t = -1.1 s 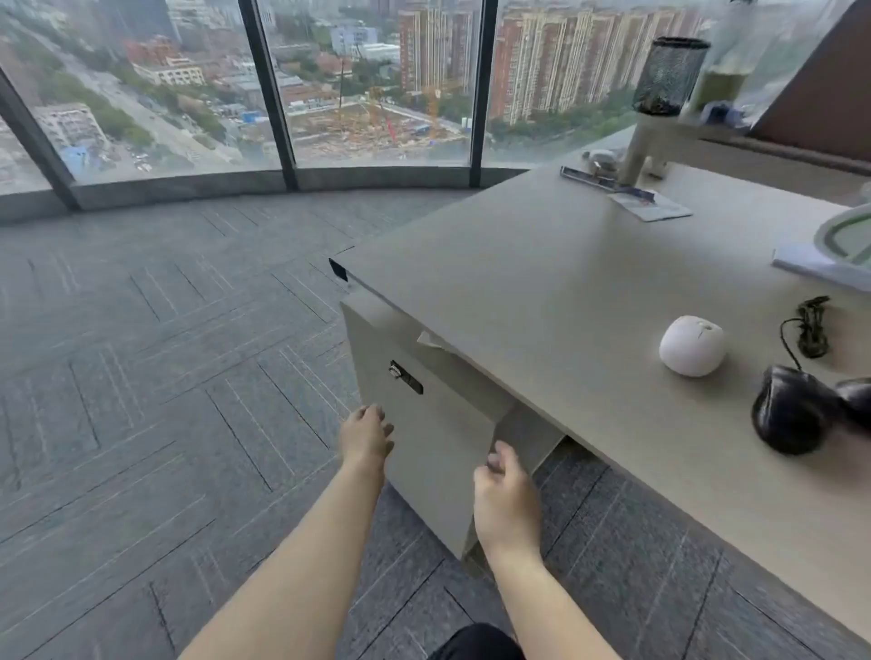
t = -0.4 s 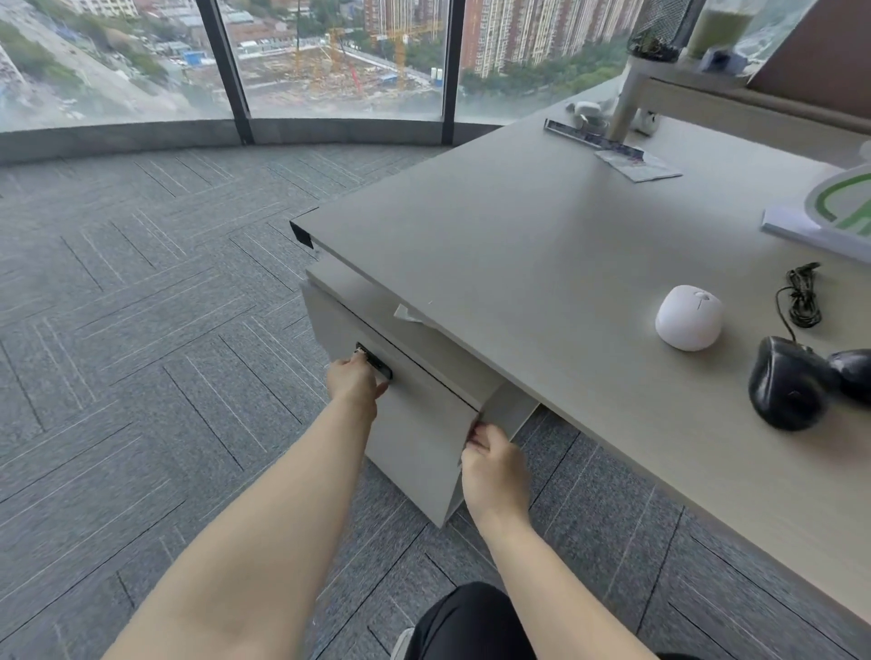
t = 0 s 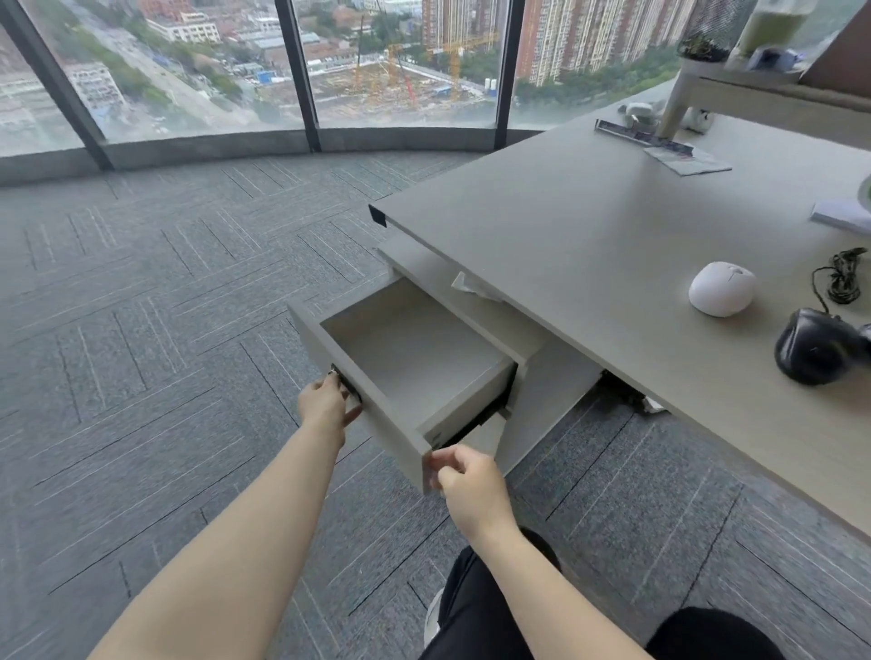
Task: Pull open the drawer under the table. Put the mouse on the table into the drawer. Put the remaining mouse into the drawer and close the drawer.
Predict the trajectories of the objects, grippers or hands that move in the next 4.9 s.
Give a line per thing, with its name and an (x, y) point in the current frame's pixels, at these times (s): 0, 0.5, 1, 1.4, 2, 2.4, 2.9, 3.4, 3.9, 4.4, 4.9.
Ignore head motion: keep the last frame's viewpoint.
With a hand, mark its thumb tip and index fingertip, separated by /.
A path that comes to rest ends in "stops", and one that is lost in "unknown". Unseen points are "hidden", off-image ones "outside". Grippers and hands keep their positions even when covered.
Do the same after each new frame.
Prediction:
gray wooden drawer: (401, 370) (353, 416) (348, 393) stops
white wireless mouse: (721, 288) (721, 288) (721, 288) (731, 285) (564, 228) (322, 338) (357, 388) (358, 400) stops
black wired mouse: (815, 347) (815, 347) (815, 347) (815, 338) (813, 247) (464, 315) (421, 362) (426, 391) stops
black wired mouse: outside outside outside outside outside outside outside outside outside outside (725, 235)
left hand: (338, 379)/(342, 382) (234, 442)/(246, 440) (429, 328)/(427, 304) (752, 309)/(740, 263) (576, 252)/(561, 208) (336, 347)/(312, 331) (366, 398)/(346, 385) (422, 315)/(422, 305) outside outside (801, 266)/(760, 211)
right hand: (446, 475)/(423, 466) (337, 571)/(311, 571) (665, 372)/(647, 341) (779, 338)/(812, 308) (783, 276)/(815, 211) (451, 332)/(453, 282) (423, 383)/(418, 360) (486, 326)/(475, 313) outside outside (858, 366)/outside

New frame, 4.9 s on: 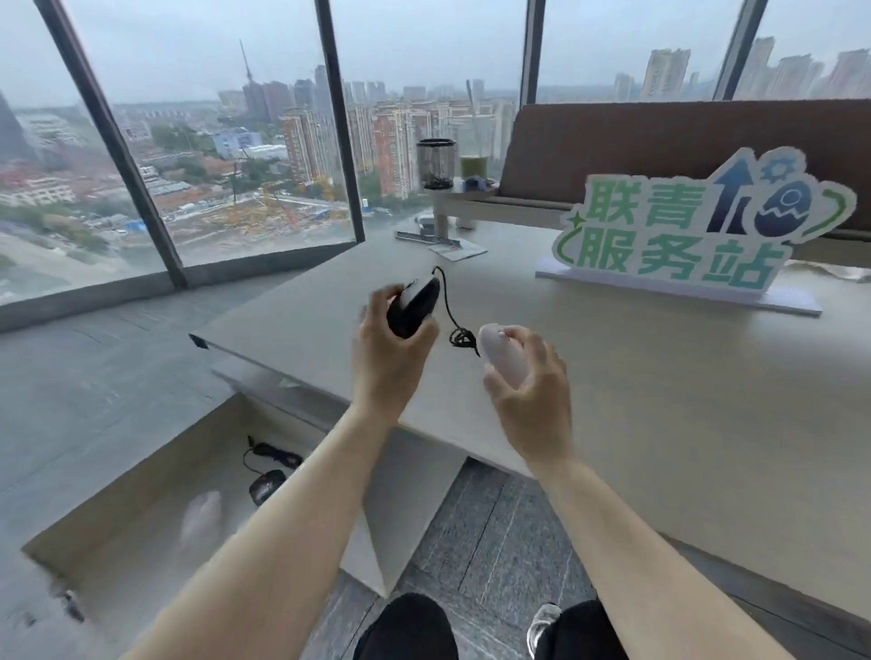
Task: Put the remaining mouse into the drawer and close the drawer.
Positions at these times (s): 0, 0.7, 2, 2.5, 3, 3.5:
gray wooden drawer: (170, 517) (170, 517) (170, 517) (153, 554) (223, 481) (278, 430)
black wired mouse: (412, 306) (106, 491) (55, 629) (55, 629) (55, 629) hidden
white wireless mouse: (502, 355) (207, 482) (136, 578) (136, 578) (136, 578) hidden
left hand: (430, 319)/(407, 290) (124, 499)/(95, 474) outside/(10, 620) (47, 625)/(86, 598) (190, 506)/(208, 482) (274, 449)/(277, 431)
right hand: (489, 371)/(500, 333) (212, 482)/(219, 467) outside outside (257, 535)/(272, 534) (327, 461)/(368, 445)

